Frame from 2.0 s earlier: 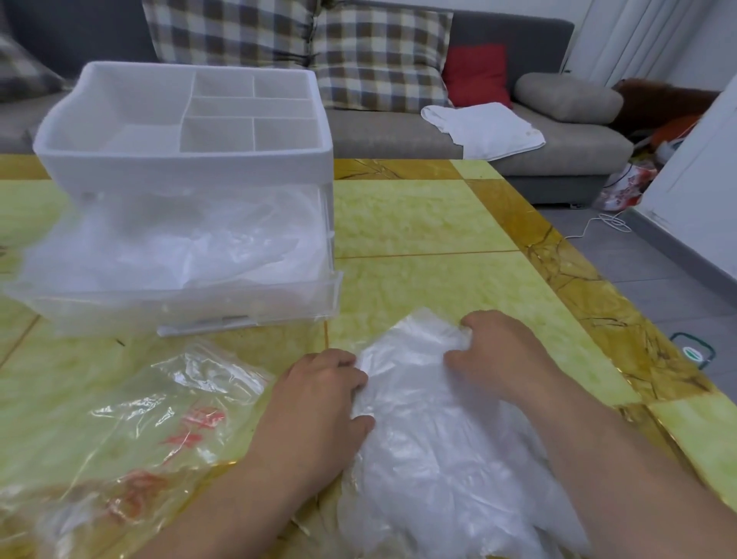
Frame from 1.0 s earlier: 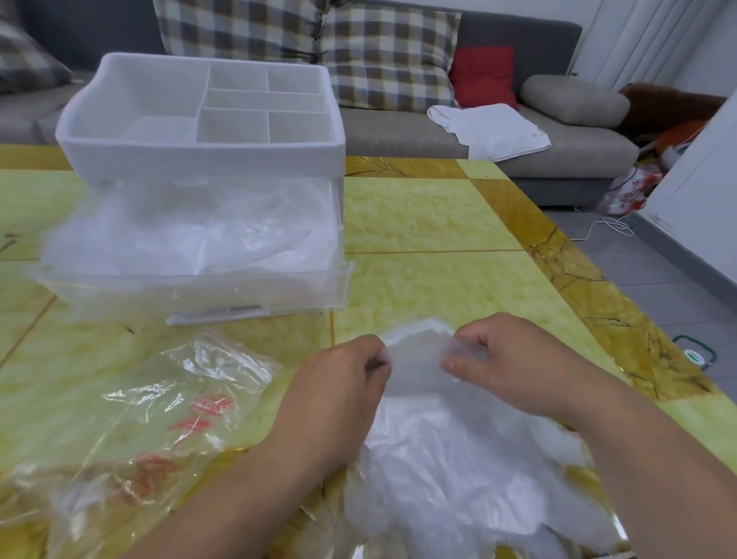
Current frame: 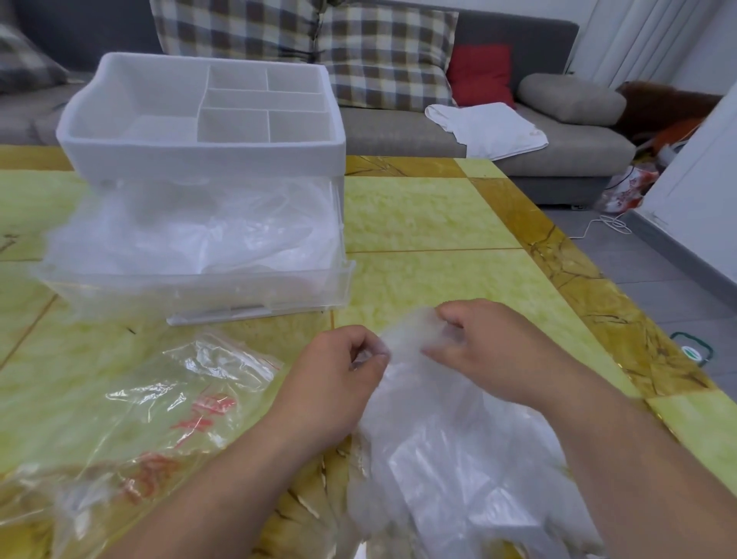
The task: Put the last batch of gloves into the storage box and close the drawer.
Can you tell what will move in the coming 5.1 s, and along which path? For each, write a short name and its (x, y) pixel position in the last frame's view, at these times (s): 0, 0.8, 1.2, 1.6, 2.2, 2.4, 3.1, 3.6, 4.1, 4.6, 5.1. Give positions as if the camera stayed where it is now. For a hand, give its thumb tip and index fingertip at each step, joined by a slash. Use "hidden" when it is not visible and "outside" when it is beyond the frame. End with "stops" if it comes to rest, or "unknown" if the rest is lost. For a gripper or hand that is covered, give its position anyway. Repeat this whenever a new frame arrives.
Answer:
bunch of clear plastic gloves: (455, 432) (454, 416) (435, 418) (424, 433) (437, 417) (439, 420) (445, 393) (438, 397) (445, 393) (455, 387) (456, 375)
left hand: (383, 353)/(386, 362) (410, 337)/(406, 318) (367, 363)/(378, 366) (364, 378)/(360, 386) (366, 381)/(361, 395) (375, 378)/(371, 394) (401, 342)/(412, 342) (387, 333)/(405, 333) (384, 334)/(395, 329) (399, 350)/(405, 346) (405, 353)/(411, 364)
right hand: (416, 347)/(432, 345) (445, 318)/(436, 322) (482, 313)/(476, 316) (451, 364)/(469, 364) (444, 343)/(450, 308) (448, 334)/(460, 341) (460, 328)/(459, 300) (435, 316)/(436, 316) (454, 340)/(460, 332) (484, 324)/(468, 305) (472, 305)/(479, 307)

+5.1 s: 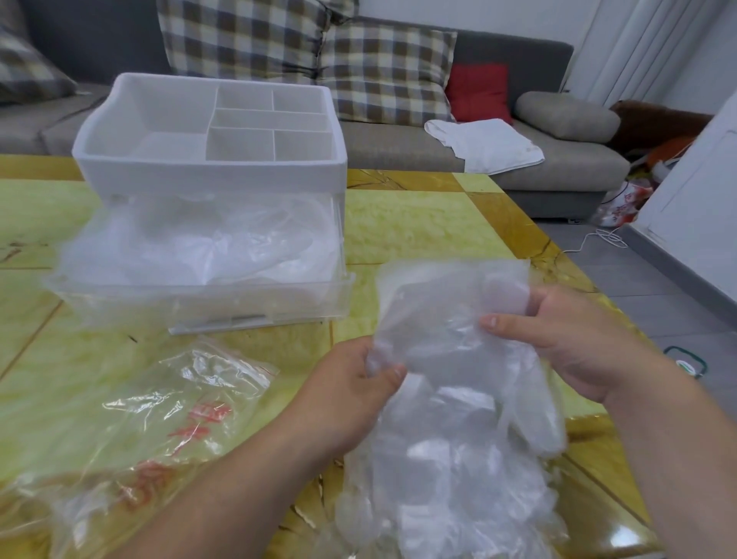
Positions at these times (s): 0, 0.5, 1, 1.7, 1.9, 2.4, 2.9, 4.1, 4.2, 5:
bunch of clear plastic gloves: (451, 386) (442, 390) (433, 383) (443, 385) (457, 373) (390, 320) (248, 252) (166, 211) (192, 215) (224, 254)
left hand: (402, 364)/(408, 375) (403, 344)/(414, 338) (395, 337)/(410, 339) (403, 333)/(409, 327) (410, 333)/(417, 335) (398, 227)/(350, 151) (240, 143)/(234, 143) (50, 177)/(67, 171) (89, 130)/(99, 118) (141, 218)/(183, 228)
right hand: (467, 318)/(474, 320) (459, 334)/(479, 337) (456, 350)/(471, 321) (470, 320)/(457, 302) (486, 303)/(476, 292) (387, 207)/(389, 222) (353, 253)/(336, 230) (223, 245)/(249, 265) (233, 246)/(246, 264) (258, 265)/(257, 271)

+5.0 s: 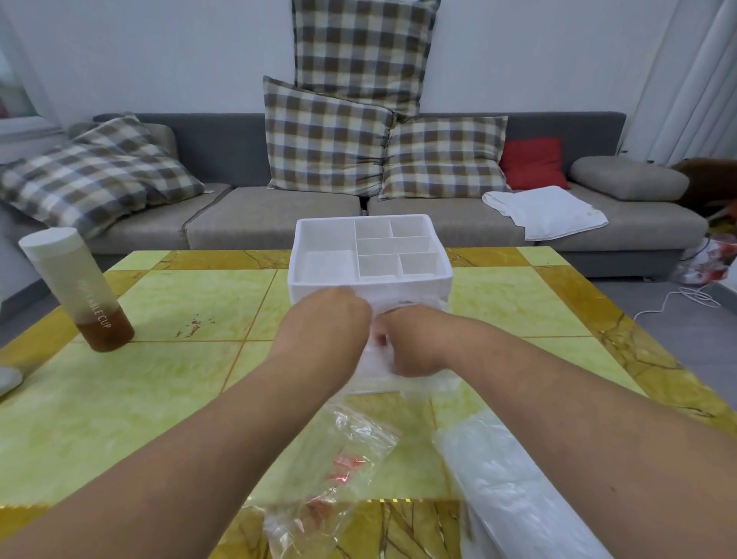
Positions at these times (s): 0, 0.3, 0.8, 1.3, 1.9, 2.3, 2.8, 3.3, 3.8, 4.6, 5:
bunch of clear plastic gloves: (374, 346) (373, 347) (384, 337) (378, 331) (394, 328) (384, 327) (372, 338) stops
bunch of clear plastic gloves: (507, 486) (507, 486) (507, 486) (507, 486) (507, 486) (507, 486) (507, 486) (507, 486) (507, 486) (523, 516) (515, 508)
left hand: (332, 326)/(353, 331) (349, 334)/(363, 329) (393, 353)/(380, 306) (393, 351)/(379, 316) (403, 351)/(364, 315) (400, 351)/(365, 315) (304, 317)/(334, 319) (325, 374)/(322, 359) (479, 469)/(482, 440) (467, 438)/(456, 444) (458, 427)/(456, 428)
right hand: (394, 352)/(388, 355) (397, 356)/(381, 352) (402, 342)/(395, 343) (391, 340)/(391, 339) (448, 365)/(432, 374) (404, 338)/(403, 343) (426, 323)/(419, 331) (456, 362)/(420, 363) (530, 463)/(544, 437) (524, 465)/(535, 451) (547, 457)/(546, 433)

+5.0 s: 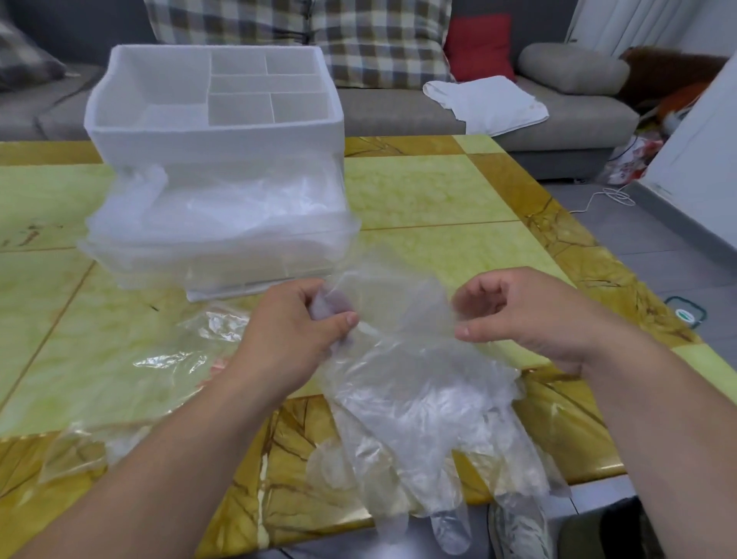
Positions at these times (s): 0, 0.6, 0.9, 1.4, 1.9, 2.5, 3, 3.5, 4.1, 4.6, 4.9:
bunch of clear plastic gloves: (412, 392) (412, 394) (413, 394) (417, 379) (414, 366) (384, 381) (331, 397) (342, 385) (451, 356) (442, 363) (475, 339)
left hand: (354, 315)/(351, 316) (369, 334)/(361, 332) (357, 329)/(346, 307) (382, 313)/(380, 321) (357, 277)/(369, 287) (338, 287)/(357, 287) (246, 316)/(248, 334) (259, 313)/(263, 331) (365, 317)/(383, 324) (384, 276)/(397, 295) (380, 273)/(406, 298)
right hand: (451, 336)/(453, 311) (403, 298)/(410, 283) (414, 298)/(421, 294) (463, 303)/(455, 269) (479, 309)/(445, 271) (429, 263)/(426, 264) (397, 315)/(403, 286) (435, 282)/(441, 291) (590, 216)/(582, 187) (485, 286)/(492, 284) unknown

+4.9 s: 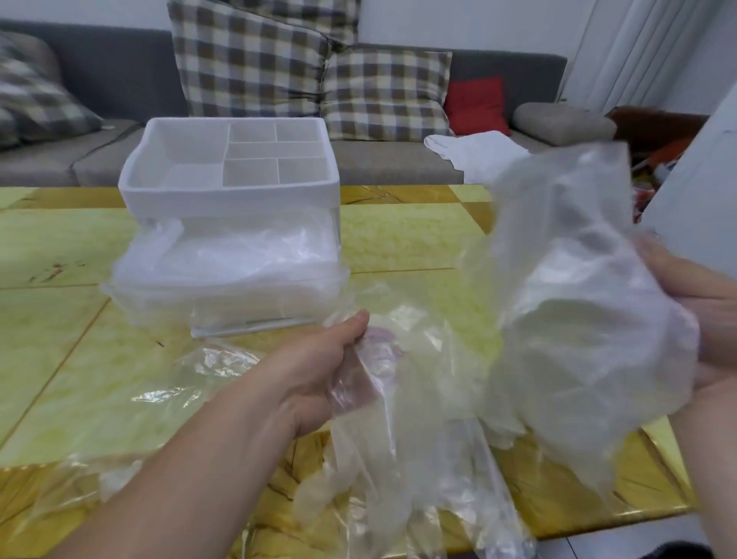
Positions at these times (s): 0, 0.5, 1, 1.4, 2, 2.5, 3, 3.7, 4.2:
bunch of clear plastic gloves: (461, 380) (440, 398) (433, 387) (427, 383) (448, 359) (467, 368) (443, 397) (433, 400) (429, 379)
left hand: (370, 316)/(393, 340) (413, 295)/(421, 339) (359, 269)/(423, 306) (363, 290)/(390, 319) (354, 291)/(386, 308) (387, 303)/(419, 328) (391, 304)/(423, 328) (373, 284)/(433, 322) (397, 313)/(412, 326)

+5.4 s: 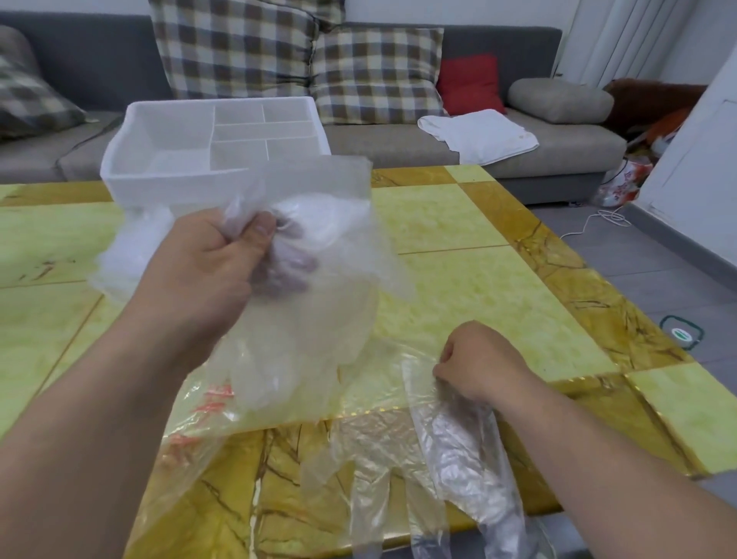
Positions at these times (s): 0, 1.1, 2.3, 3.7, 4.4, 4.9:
bunch of clear plastic gloves: (305, 288) (430, 363) (420, 385) (424, 376) (422, 375) (415, 362)
left hand: (267, 217)/(295, 237) (384, 293)/(400, 318) (417, 312)/(427, 322) (401, 309)/(412, 315) (375, 275)/(408, 304) (373, 290)/(402, 301)
right hand: (439, 368)/(447, 373) (464, 276)/(454, 280) (426, 307)/(428, 269) (432, 278)/(435, 284) (441, 295)/(457, 305) (461, 310)/(452, 275)

